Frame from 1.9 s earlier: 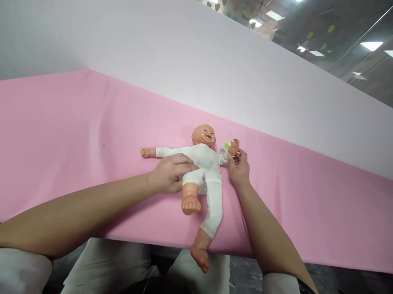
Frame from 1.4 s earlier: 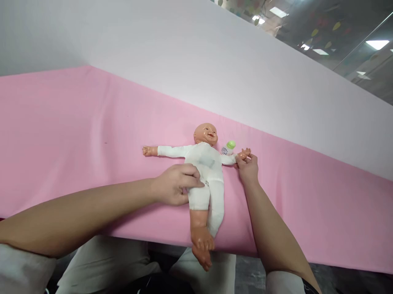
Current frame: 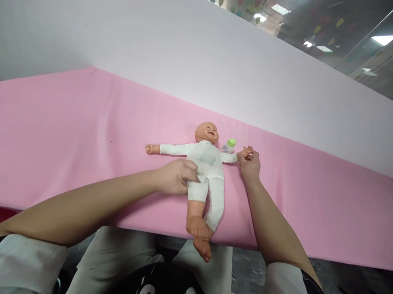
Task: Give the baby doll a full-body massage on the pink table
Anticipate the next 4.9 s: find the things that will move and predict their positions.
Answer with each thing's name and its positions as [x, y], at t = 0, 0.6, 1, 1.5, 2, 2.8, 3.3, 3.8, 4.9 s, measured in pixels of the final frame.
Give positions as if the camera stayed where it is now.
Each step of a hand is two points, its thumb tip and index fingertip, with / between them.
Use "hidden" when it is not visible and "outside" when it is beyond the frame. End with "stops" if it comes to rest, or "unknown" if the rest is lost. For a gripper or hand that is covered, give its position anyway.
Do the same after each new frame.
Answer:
left hand: [198, 189]/[197, 191] [190, 161]/[195, 162] [197, 193]/[189, 194] [197, 176]/[198, 178] [191, 160]/[195, 162] [200, 194]/[201, 196] [194, 162]/[197, 164] [195, 168]/[197, 169] [188, 160]/[190, 162]
right hand: [238, 153]/[247, 150] [220, 159]/[219, 150] [243, 151]/[248, 149] [238, 153]/[252, 145] [218, 161]/[212, 150] [239, 155]/[243, 154] [213, 164]/[209, 151] [230, 153]/[235, 145] [219, 159]/[217, 151]

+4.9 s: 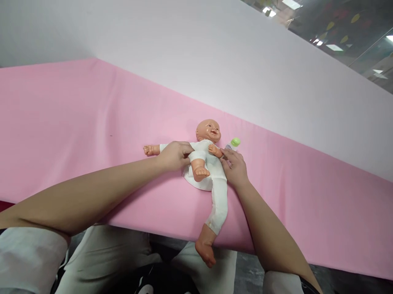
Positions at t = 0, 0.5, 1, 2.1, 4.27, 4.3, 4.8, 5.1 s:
baby doll with white cloth body: [208, 164] [208, 164] [209, 163] [207, 164] [199, 160] stops
left hand: [190, 158]/[192, 161] [197, 184]/[197, 187] [198, 183]/[196, 186] [198, 196]/[183, 194] [192, 151]/[194, 135] [191, 152]/[195, 137] [191, 153]/[199, 142] [177, 132]/[170, 117]
right hand: [222, 159]/[220, 150] [244, 152]/[252, 149] [245, 152]/[252, 147] [246, 153]/[255, 153] [217, 172]/[219, 155] [215, 174]/[216, 156] [200, 186]/[204, 167] [195, 221]/[197, 212]

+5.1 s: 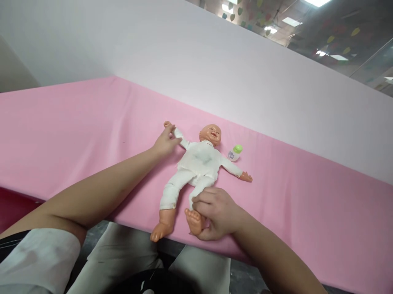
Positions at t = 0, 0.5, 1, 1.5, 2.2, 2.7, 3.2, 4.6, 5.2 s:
left hand: [182, 139]/[176, 125] [192, 157]/[194, 130] [198, 167]/[207, 152] [182, 138]/[180, 134] [200, 166]/[204, 144] [198, 161]/[198, 139] [179, 138]/[179, 137] [183, 139]/[180, 134] [192, 148]/[187, 129]
right hand: [195, 225]/[198, 216] [195, 213]/[199, 201] [211, 178]/[210, 166] [196, 226]/[197, 221] [213, 185]/[216, 178] [212, 184]/[212, 174] [199, 226]/[199, 219] [201, 212]/[199, 208] [199, 218]/[198, 207]

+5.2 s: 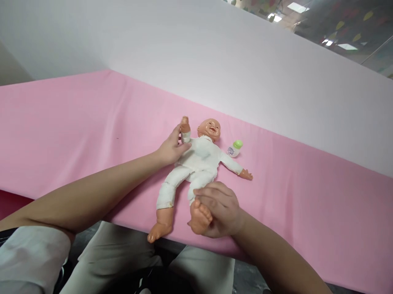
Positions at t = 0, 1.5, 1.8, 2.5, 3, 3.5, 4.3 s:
left hand: [190, 144]/[185, 123] [182, 133]/[177, 122] [198, 158]/[195, 130] [197, 156]/[188, 130] [171, 126]/[173, 131] [197, 159]/[197, 135] [177, 125]/[176, 124]
right hand: [195, 216]/[194, 205] [191, 221]/[191, 214] [198, 201]/[202, 195] [205, 189]/[204, 179] [186, 225]/[193, 218] [207, 195]/[209, 187] [191, 224]/[191, 220]

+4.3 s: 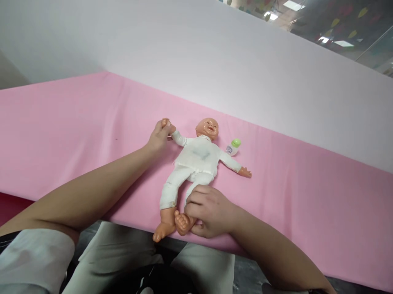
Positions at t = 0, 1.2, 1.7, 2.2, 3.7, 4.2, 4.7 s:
baby doll with white cloth body: [199, 159] [198, 156] [198, 156] [200, 160] [192, 164] [194, 160] [200, 159]
right hand: [191, 222]/[191, 218] [206, 182]/[211, 188] [208, 178]/[213, 186] [217, 165]/[217, 173] [210, 173]/[229, 148] [209, 172]/[218, 151] [216, 173]/[219, 153]

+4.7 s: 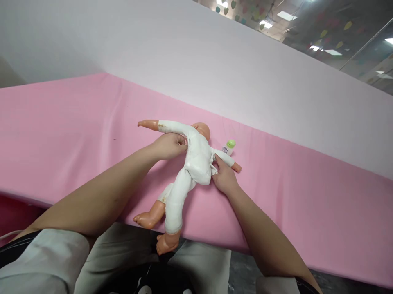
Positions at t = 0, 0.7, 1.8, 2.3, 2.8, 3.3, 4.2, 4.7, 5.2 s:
baby doll with white cloth body: [196, 158] [198, 155] [203, 152] [203, 152] [202, 152] [201, 152] [200, 157] stops
left hand: [190, 148]/[185, 150] [190, 159]/[190, 131] [195, 174]/[197, 142] [188, 174]/[198, 141] [202, 176]/[203, 158] [203, 157]/[197, 144] [202, 165]/[197, 168] [200, 164]/[195, 168] [200, 164]/[201, 163]
right hand: [211, 173]/[215, 154] [212, 166]/[214, 157] [203, 175]/[214, 149] [211, 177]/[217, 150] [205, 173]/[217, 150] [207, 171]/[216, 150] [205, 173]/[203, 169] [206, 168]/[203, 170] [206, 168]/[203, 162]

